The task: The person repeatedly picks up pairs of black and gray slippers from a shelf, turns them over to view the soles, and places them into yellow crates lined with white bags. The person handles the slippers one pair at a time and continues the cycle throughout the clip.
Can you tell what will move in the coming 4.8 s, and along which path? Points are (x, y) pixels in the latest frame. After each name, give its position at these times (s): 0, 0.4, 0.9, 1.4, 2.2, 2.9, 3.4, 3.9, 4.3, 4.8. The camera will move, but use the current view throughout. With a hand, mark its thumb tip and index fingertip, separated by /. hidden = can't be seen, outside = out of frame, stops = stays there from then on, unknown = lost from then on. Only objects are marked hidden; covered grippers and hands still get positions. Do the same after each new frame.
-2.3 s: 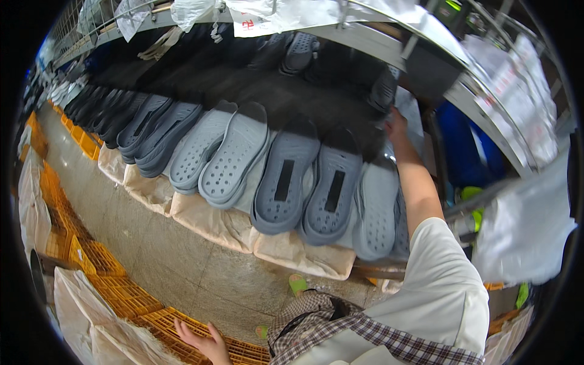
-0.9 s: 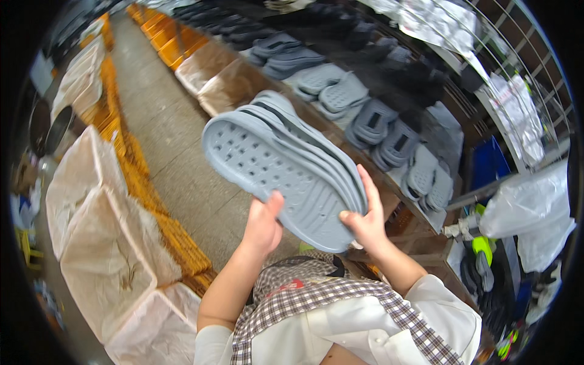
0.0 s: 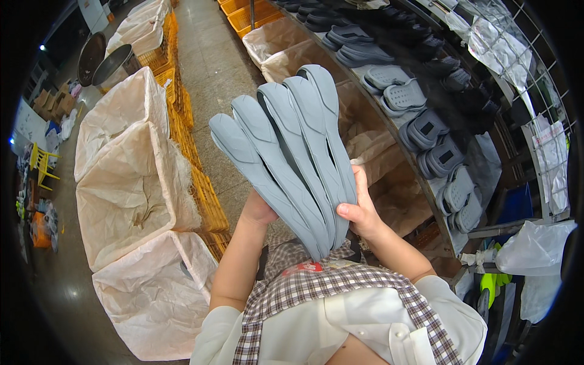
stack of light gray slipper soles: (290, 160) (298, 167) (297, 172) (290, 169) (295, 169) (297, 184) (290, 188) (295, 199) (288, 206) (274, 209)
left hand: (274, 170)/(290, 155) (269, 166)/(292, 156) (262, 171)/(288, 162) (272, 176)/(285, 159) (277, 185)/(286, 164) (269, 182)/(290, 176) (271, 188)/(292, 184) (280, 194)/(299, 192) (286, 200)/(305, 198) (257, 216)/(275, 203)
right hand: (339, 207)/(338, 166) (339, 181)/(337, 148) (335, 168)/(328, 147) (334, 189)/(328, 149) (327, 196)/(328, 161) (348, 177)/(338, 172) (339, 194)/(326, 168) (317, 225)/(326, 170) (315, 234)/(322, 178) (295, 224)/(293, 179)

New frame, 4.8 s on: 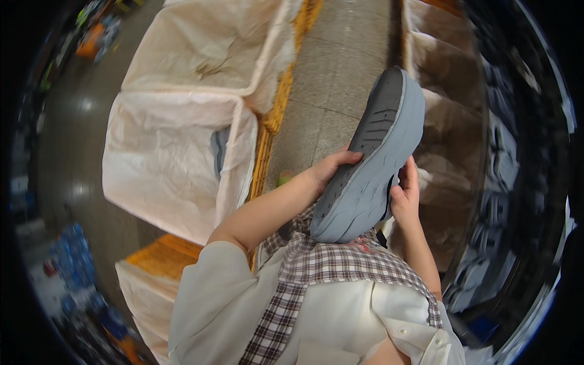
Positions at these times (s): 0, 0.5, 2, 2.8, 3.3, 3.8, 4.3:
stack of light gray slipper soles: (372, 157) (159, 156) hidden hidden hidden hidden hidden
stack of dark blue-gray slipper soles: hidden hidden (542, 230) (512, 252) (509, 269) (535, 190) (463, 4)
left hand: (356, 151)/(372, 153) (157, 161)/(149, 160) (213, 42)/(186, 36) (410, 108)/(425, 92) (419, 112)/(437, 101) (443, 100)/(460, 90) (441, 5)/(448, 23)
right hand: (386, 187)/(404, 148) (323, 156)/(321, 145) (496, 214)/(499, 215) (506, 263)/(501, 259) (495, 294)/(494, 287) (503, 256)/(502, 239) (449, 79)/(482, 75)

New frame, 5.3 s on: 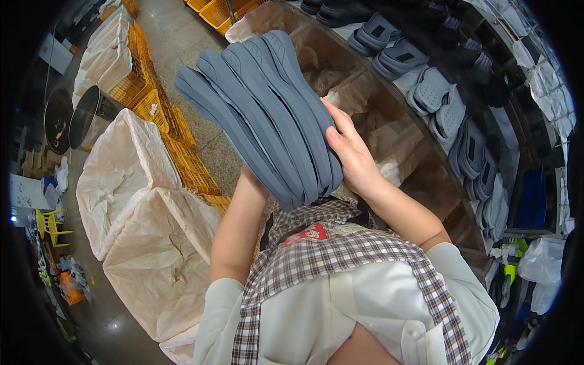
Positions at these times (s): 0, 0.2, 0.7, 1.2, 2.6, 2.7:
stack of dark blue-gray slipper soles: (266, 119) (261, 115) (270, 104) (282, 104) (324, 151) (326, 154)
left hand: (257, 119)/(285, 108) (256, 119)/(287, 105) (258, 114)/(275, 100) (246, 119)/(266, 101) (272, 145)/(281, 134) (274, 147)/(281, 136)
right hand: (328, 130)/(319, 103) (329, 131)/(321, 106) (307, 145)/(322, 100) (312, 159)/(329, 104) (359, 140)/(342, 116) (353, 152)/(341, 117)

